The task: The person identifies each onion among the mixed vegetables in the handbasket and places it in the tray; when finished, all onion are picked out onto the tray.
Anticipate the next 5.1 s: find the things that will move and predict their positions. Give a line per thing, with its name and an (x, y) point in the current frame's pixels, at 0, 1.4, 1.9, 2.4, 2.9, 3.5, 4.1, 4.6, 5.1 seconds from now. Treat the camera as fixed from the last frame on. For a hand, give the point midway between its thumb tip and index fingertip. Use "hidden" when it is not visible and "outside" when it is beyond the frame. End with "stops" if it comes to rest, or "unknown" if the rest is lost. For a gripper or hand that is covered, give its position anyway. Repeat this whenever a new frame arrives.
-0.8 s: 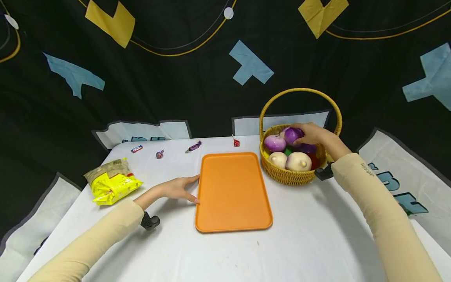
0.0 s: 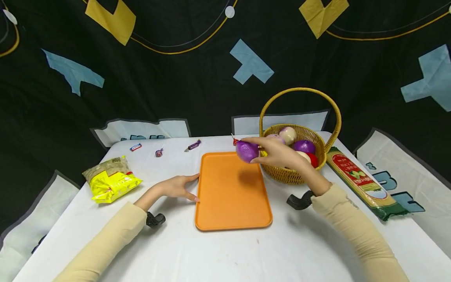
dark purple onion: (247, 151) (210, 156) stops
white onion with purple base: (304, 157) (304, 157) (301, 159) (298, 161) (295, 155) (242, 160) (236, 157) stops
right hand: (241, 151) (207, 153) (249, 157) (291, 159) (288, 153) (238, 155) (229, 151) (243, 146) (266, 139)

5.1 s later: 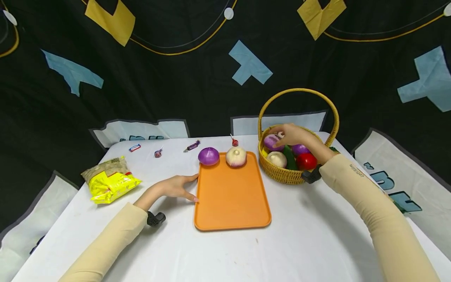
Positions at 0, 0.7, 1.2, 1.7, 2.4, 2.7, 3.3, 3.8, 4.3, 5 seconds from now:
light purple onion: (273, 143) (276, 140) (256, 150) (222, 169) stops
white onion: (277, 160) (277, 160) (277, 160) (277, 160) (277, 160) (277, 160) (278, 156) (279, 158) (277, 153) (244, 171)
right hand: (265, 139) (268, 138) (250, 149) (216, 169) (231, 162) (258, 153) (270, 155) (266, 154) (269, 153) (238, 169)

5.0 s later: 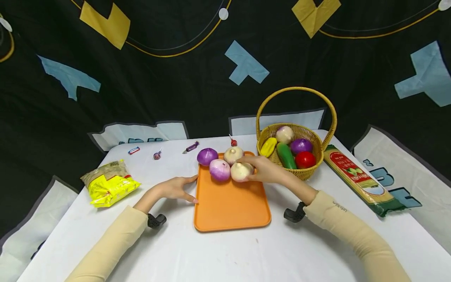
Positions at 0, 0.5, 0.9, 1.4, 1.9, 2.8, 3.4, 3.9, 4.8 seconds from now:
dark purple onion: (301, 146) (301, 146) (301, 146) (299, 146) (299, 139) (243, 170) (226, 189) stops
right hand: (236, 169) (255, 155) (286, 138) (290, 145) (290, 139) (237, 170) (219, 189) (243, 179) (274, 132)

